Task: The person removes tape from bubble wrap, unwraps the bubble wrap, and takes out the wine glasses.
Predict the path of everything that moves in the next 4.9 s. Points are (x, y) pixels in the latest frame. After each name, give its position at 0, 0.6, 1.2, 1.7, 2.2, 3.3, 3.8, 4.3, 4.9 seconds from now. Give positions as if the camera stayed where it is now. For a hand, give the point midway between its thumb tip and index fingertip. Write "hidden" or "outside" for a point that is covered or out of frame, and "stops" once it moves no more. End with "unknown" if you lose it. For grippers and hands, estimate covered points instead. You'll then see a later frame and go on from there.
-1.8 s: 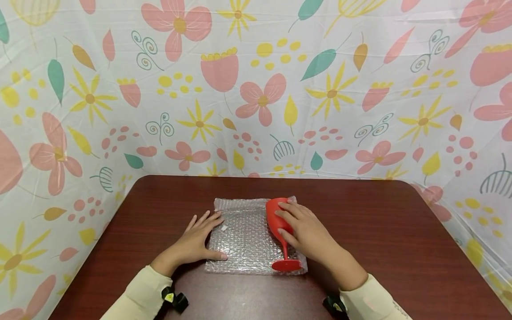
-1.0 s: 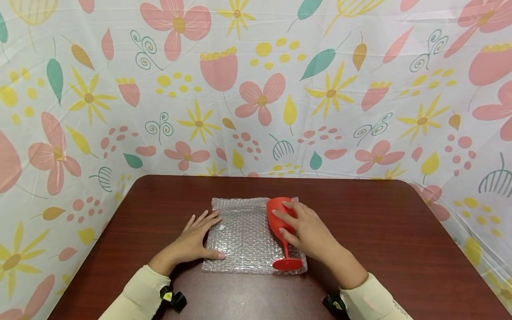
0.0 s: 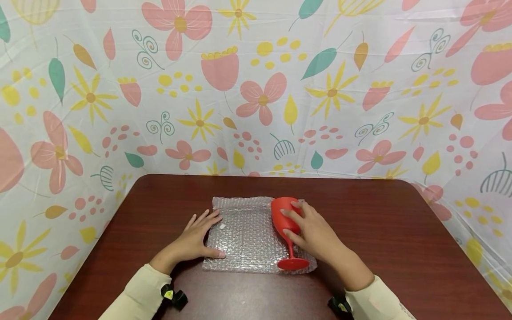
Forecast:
red plastic wine glass: (286, 226) (288, 225) (291, 225) (294, 225) (295, 224) (302, 225) (304, 224) (307, 224) (308, 224)
right hand: (292, 224) (295, 225) (299, 224) (304, 223) (306, 220) (310, 221) (314, 222) (318, 223) (323, 227)

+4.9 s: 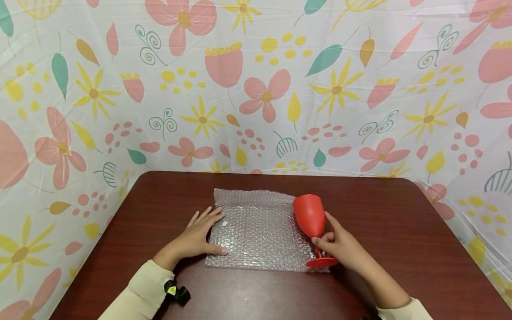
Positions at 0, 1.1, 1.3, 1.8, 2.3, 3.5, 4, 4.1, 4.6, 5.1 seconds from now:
red plastic wine glass: (311, 222) (317, 223) (318, 222) (321, 220) (329, 215) (356, 187) (354, 185) (352, 184) (345, 185) (342, 190)
right hand: (326, 225) (331, 227) (333, 226) (338, 226) (345, 222) (355, 204) (353, 198) (351, 196) (344, 196) (340, 202)

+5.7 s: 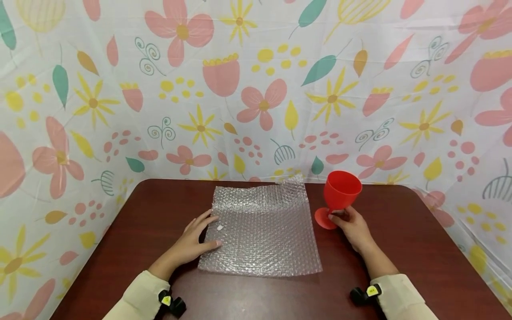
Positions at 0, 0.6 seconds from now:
right hand: (339, 211) (354, 210)

